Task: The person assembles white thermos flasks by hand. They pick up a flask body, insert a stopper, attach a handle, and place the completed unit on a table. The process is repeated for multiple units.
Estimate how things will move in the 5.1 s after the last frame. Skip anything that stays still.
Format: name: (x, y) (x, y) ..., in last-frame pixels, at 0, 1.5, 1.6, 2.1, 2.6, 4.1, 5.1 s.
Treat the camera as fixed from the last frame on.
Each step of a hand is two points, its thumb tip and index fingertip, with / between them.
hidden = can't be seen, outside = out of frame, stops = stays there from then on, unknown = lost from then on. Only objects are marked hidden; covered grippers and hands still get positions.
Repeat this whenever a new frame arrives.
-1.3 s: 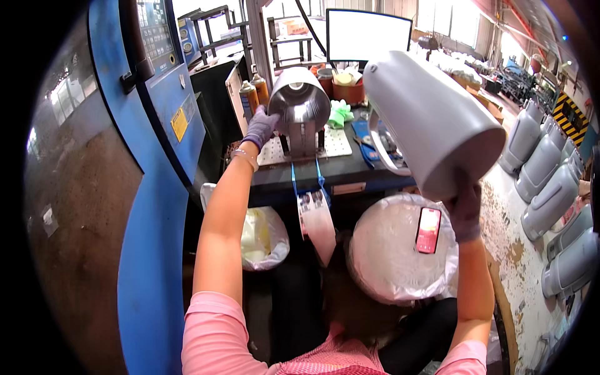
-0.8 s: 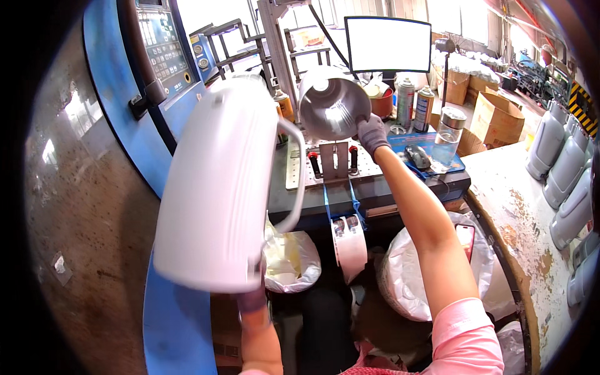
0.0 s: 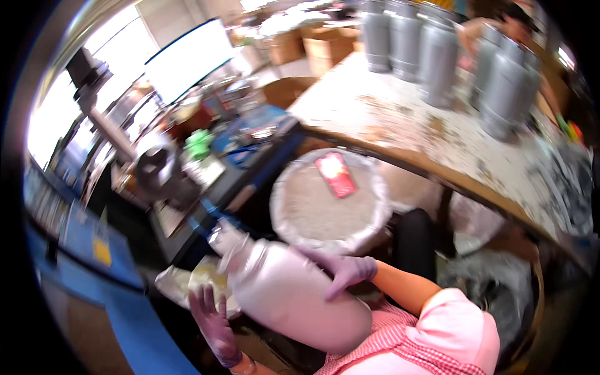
white thermos flask body: (292, 292) (362, 320) (353, 325) (355, 335) (381, 337) (353, 299) (355, 296)
U-shaped plastic carry handle: hidden (363, 209) (397, 144) (324, 260) (358, 250) (270, 358) (266, 352)
left hand: (224, 344)/(191, 291) (359, 341)/(321, 324) (353, 347)/(304, 323) (373, 364)/(344, 368) (356, 324)/(364, 304) (322, 328)/(294, 298) (290, 321)/(273, 304)
right hand: (326, 301)/(292, 250) (417, 221)/(405, 229) (433, 206)/(427, 228) (357, 259)/(356, 275) (416, 238)/(410, 268) (407, 321)/(403, 310) (495, 290)/(489, 287)

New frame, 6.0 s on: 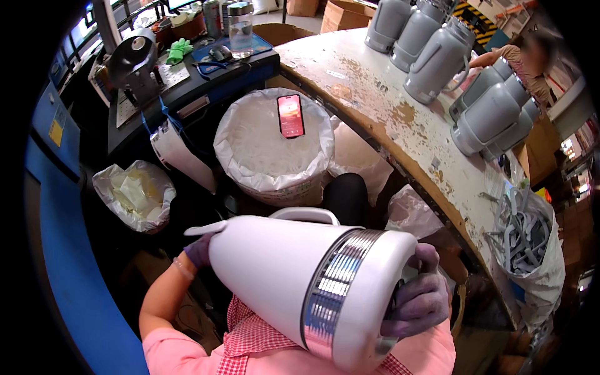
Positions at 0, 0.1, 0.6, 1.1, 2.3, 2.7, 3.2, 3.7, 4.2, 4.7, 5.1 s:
white thermos flask body: (281, 272) (284, 278) (280, 190) (283, 219) (234, 249) (349, 161) (456, 97) stops
U-shaped plastic carry handle: (202, 230) (220, 233) (146, 220) (189, 223) (94, 185) (227, 178) (474, 120) hidden hidden hidden hidden
round flask base with chrome band: (361, 298) (353, 298) (396, 174) (367, 230) hidden hidden (428, 127) hidden hidden hidden hidden
large clear plastic bag: (410, 286) (410, 286) (410, 286) (410, 286) (410, 286) (410, 286) (410, 286) (410, 286) (390, 314) (403, 311) (409, 299)
left hand: (230, 232)/(245, 233) (237, 237)/(252, 239) (176, 206)/(181, 188) (228, 214)/(219, 193) (85, 238)/(142, 180) (243, 202)/(218, 167) (236, 234)/(228, 202) (249, 237)/(255, 209) (257, 242)/(270, 217) (259, 237)/(272, 218) (260, 231)/(272, 211)
right hand: (378, 314)/(380, 321) (378, 318)/(378, 329) (381, 225)/(390, 180) (387, 279)/(394, 252) (300, 284)/(296, 264) (432, 188)/(410, 181) (457, 98)/(461, 101) (372, 275)/(376, 273) (404, 334)/(427, 334) (447, 308)/(445, 303) (471, 278)/(472, 272)

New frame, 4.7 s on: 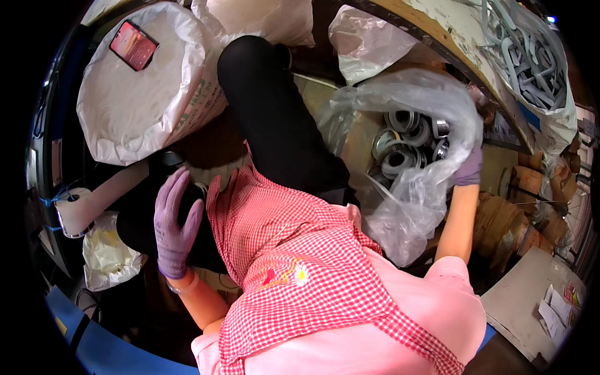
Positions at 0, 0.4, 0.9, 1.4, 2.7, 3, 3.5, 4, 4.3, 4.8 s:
large clear plastic bag: (412, 159) (415, 147) (410, 148) (397, 156) (366, 151) stops
right hand: (461, 140)/(455, 132) (481, 105)/(478, 95) (441, 138)/(442, 128) (424, 167)/(430, 156) (342, 92)/(348, 81) (293, 21)/(287, 11) (171, 81)/(170, 85) (168, 63)/(167, 67) (165, 54)/(165, 60) (160, 48)/(162, 54)

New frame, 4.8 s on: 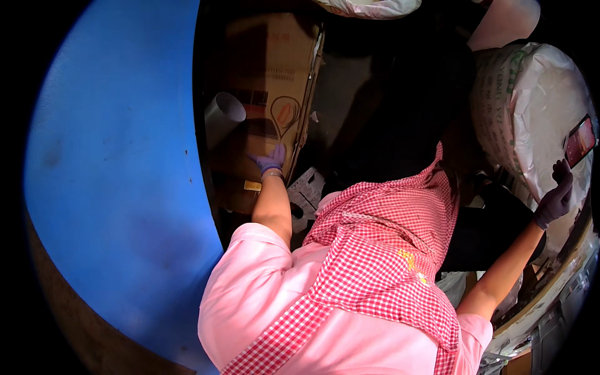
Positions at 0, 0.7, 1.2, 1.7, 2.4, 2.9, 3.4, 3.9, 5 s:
white thermos flask body: (221, 117) (228, 121) (243, 112) (506, 145) outside outside hidden (585, 244) (546, 282)
small white plastic scrap: hidden hidden hidden hidden (510, 331) (538, 335) hidden hidden hidden
left hand: (246, 151)/(272, 147) (243, 114)/(224, 125) (238, 127)/(226, 125) (329, 165)/(326, 62) (494, 335)/(537, 315) (503, 330)/(552, 302) (528, 270)/(580, 183) (500, 211)/(536, 123) (500, 222)/(543, 175)
right hand: (569, 175)/(563, 160) (561, 185)/(558, 173) (519, 182)/(514, 166) (479, 189)/(495, 154) (492, 331)/(516, 327) (552, 336)/(551, 331) unknown

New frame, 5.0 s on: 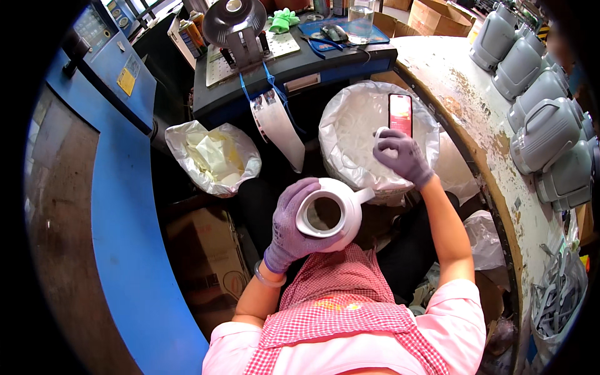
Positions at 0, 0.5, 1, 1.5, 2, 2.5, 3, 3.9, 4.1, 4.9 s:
white thermos flask body: (330, 214) (374, 224) (366, 248) (332, 170) (326, 175) (324, 172) (327, 175) (341, 165) stops
translucent sealing ring: (382, 137) (360, 212) hidden hidden hidden hidden hidden hidden hidden hidden
barcode sticker: hidden hidden hidden hidden hidden (265, 112) (271, 126) (372, 118) (365, 129) (357, 126)
left hand: (341, 229)/(320, 187) (376, 230)/(366, 190) (363, 240)/(338, 197) (330, 243)/(294, 208) (338, 242)/(302, 213) (338, 241)/(304, 212) (338, 240)/(303, 211) (334, 241)/(299, 213) stops
right hand: (378, 153)/(379, 149) (366, 223)/(359, 216) (383, 275)/(367, 233) (403, 100)/(398, 93) (289, 126)/(287, 126) (267, 110)/(264, 104) (272, 135)/(268, 127) (394, 119)/(390, 123) (385, 129)/(382, 134) (377, 127)/(374, 132)

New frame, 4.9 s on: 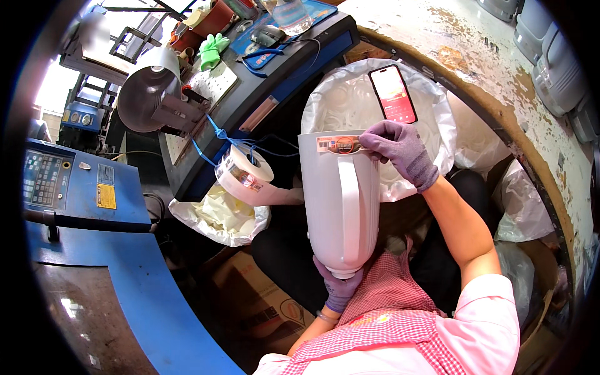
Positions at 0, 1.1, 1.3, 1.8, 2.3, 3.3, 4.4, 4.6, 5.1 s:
white thermos flask body: (150, 92) (150, 92) (150, 92) (157, 82) (128, 237) (370, 325) (417, 305) (402, 308) (362, 288)
white thermos flask body: (340, 202) (317, 210) (270, 295) (213, 7) (139, 78) (137, 95) stops
barcode sticker: (339, 144) (350, 119) (324, 145) (254, 216) (205, 272) hidden hidden hidden hidden
left hand: (363, 267)/(314, 255) (284, 276)/(258, 253) (212, 294)/(228, 245) (153, 112)/(151, 106) (196, 261)/(182, 261) (271, 314)/(278, 224) (331, 306)/(309, 221) (317, 303)/(290, 229) (300, 281)/(267, 235)
right hand: (364, 136)/(364, 140) (403, 118)/(393, 78) (423, 194)/(396, 193) (335, 19)/(334, 39) (179, 58)/(188, 61) (395, 289)/(380, 242) (572, 209)/(575, 207) (559, 182)/(564, 175) (574, 248)/(583, 252)

